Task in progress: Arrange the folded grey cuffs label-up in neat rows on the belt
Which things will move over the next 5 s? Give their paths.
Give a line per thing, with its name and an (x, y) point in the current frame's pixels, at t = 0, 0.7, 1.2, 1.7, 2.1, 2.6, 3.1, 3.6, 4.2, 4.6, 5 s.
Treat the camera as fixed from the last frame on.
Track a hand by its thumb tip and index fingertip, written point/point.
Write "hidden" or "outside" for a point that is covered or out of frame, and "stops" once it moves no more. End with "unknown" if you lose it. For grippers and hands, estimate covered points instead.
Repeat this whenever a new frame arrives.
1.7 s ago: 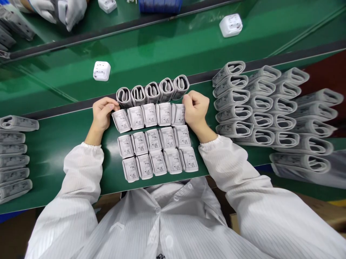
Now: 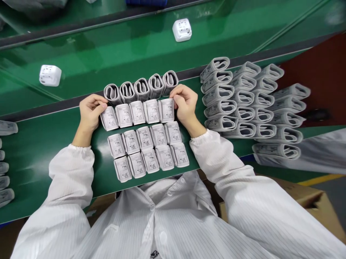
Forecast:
row of five folded grey cuffs: (137, 113) (137, 113) (137, 114) (140, 116) (145, 116) (144, 116) (142, 110) stops
left hand: (108, 104)/(104, 102) (108, 104)/(104, 103) (108, 104)/(105, 102) (108, 118)/(106, 108) (113, 124)/(107, 113) (114, 125)/(108, 116) (122, 141)/(120, 134) (113, 135)/(113, 129) stops
right hand: (173, 90)/(172, 99) (174, 91)/(172, 99) (174, 92)/(172, 100) (167, 104)/(170, 102) (175, 106)/(176, 104) (176, 108)/(178, 107) (171, 124)/(176, 127) (175, 115)/(182, 123) stops

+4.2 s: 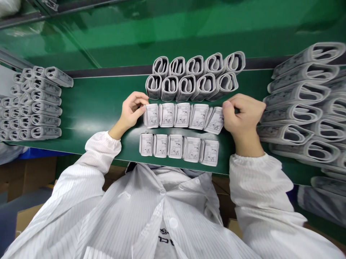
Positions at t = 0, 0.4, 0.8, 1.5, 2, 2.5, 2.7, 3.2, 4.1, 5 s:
folded grey cuff: (151, 116) (151, 116) (151, 116) (149, 115) (147, 113) (145, 112) (146, 112) (147, 114) (148, 110) (146, 110)
left hand: (147, 108)/(146, 99) (146, 107)/(146, 100) (146, 107)/(146, 100) (146, 106)/(145, 102) (144, 103)/(140, 99) (141, 103)/(138, 98) (142, 103)/(139, 98) (142, 100)/(139, 97) (147, 104)/(142, 103) (140, 105)/(136, 102)

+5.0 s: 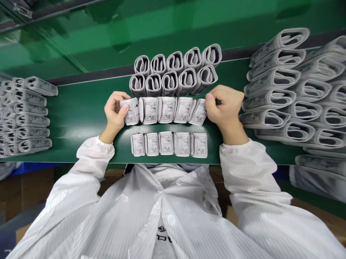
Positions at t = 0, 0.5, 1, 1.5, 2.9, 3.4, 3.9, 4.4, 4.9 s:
folded grey cuff: (131, 112) (132, 111) (134, 111) (139, 111) (38, 101) (42, 94) (44, 96) stops
pair of folded grey cuffs: (158, 110) (158, 110) (158, 108) (161, 111) (141, 115) (141, 115) (152, 115) (158, 113) (155, 109)
pair of folded grey cuffs: (191, 111) (191, 111) (191, 110) (190, 110) (209, 116) (198, 113) (181, 113) (188, 106) (191, 107)
left hand: (126, 108)/(123, 104) (128, 107)/(124, 105) (132, 111)/(127, 107) (161, 123)/(160, 102) (54, 102)/(32, 94) (52, 85)/(38, 79) (151, 122)/(144, 104) (161, 123)/(159, 106) (159, 120)/(153, 104)
right hand: (203, 94)/(207, 106) (203, 94)/(202, 104) (204, 94)/(198, 99) (166, 117)/(166, 98) (202, 123)/(202, 99) (195, 120)/(191, 102) (170, 122)/(165, 107) (175, 115)/(176, 97) (177, 118)/(181, 99)

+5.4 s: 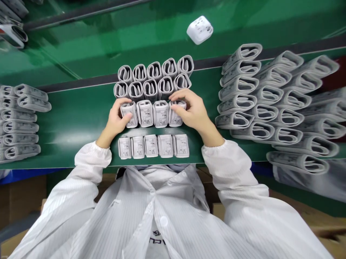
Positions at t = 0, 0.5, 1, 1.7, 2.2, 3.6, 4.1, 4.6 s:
pair of folded grey cuffs: (169, 114) (168, 115) (168, 115) (169, 116) (169, 116) (166, 107) stops
row of five folded grey cuffs: (151, 146) (151, 146) (151, 146) (151, 146) (151, 146) (153, 139) (151, 138) (150, 130)
left hand: (131, 116)/(130, 102) (124, 107)/(129, 105) (125, 107)/(129, 105) (125, 106)/(130, 105) (125, 107)/(129, 105) (127, 123)/(121, 128) (122, 118)/(120, 128) (116, 117)/(118, 128)
right hand: (170, 107)/(170, 102) (182, 93)/(173, 105) (183, 93)/(174, 106) (185, 92)/(174, 106) (185, 93)/(172, 106) (191, 94)/(199, 107) (176, 142)/(185, 137) (174, 109)/(196, 118)

